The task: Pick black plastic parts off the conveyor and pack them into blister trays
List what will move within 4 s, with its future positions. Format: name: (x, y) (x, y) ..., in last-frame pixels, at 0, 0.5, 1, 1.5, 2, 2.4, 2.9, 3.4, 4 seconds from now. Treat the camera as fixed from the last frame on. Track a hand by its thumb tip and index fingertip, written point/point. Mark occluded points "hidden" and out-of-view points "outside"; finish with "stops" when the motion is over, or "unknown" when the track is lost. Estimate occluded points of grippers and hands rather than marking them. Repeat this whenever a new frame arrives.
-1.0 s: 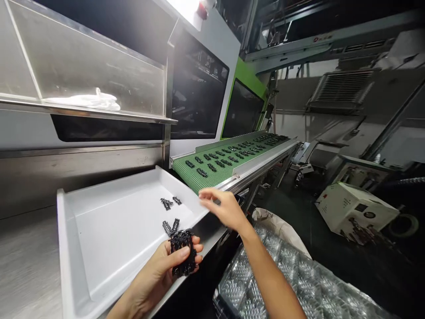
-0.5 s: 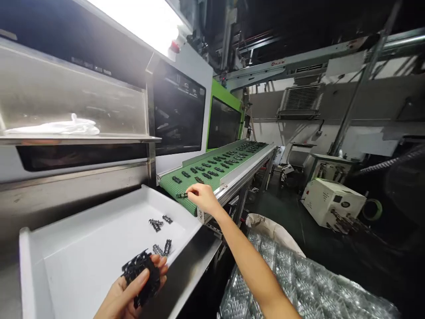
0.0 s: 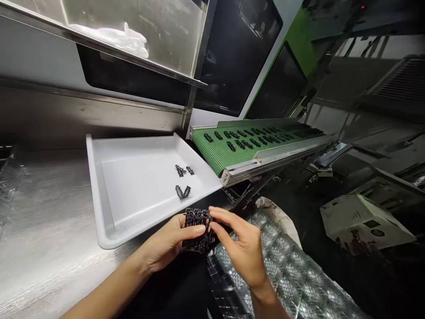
stack of black plastic parts: (197, 230) (184, 229) (178, 218) (172, 224) (157, 219) (114, 216) (131, 239) (120, 252) outside
small black plastic part: (209, 137) (209, 137) (209, 137) (209, 137) (209, 137) (201, 135) (172, 229) hidden hidden
left hand: (208, 227)/(213, 221) (190, 225)/(199, 220) (190, 227)/(197, 218) (183, 234)/(191, 227) (173, 220)/(180, 211) (126, 209)/(139, 199) (146, 236)/(160, 220) (131, 247)/(149, 229) (44, 316)/(61, 268)
right hand: (212, 227)/(208, 214) (185, 265)/(201, 202) (179, 261)/(193, 196) (173, 252)/(177, 210) (192, 160)/(192, 156) (191, 136)/(192, 133) (146, 271)/(149, 235) (133, 292)/(139, 226) (15, 315)/(33, 271)

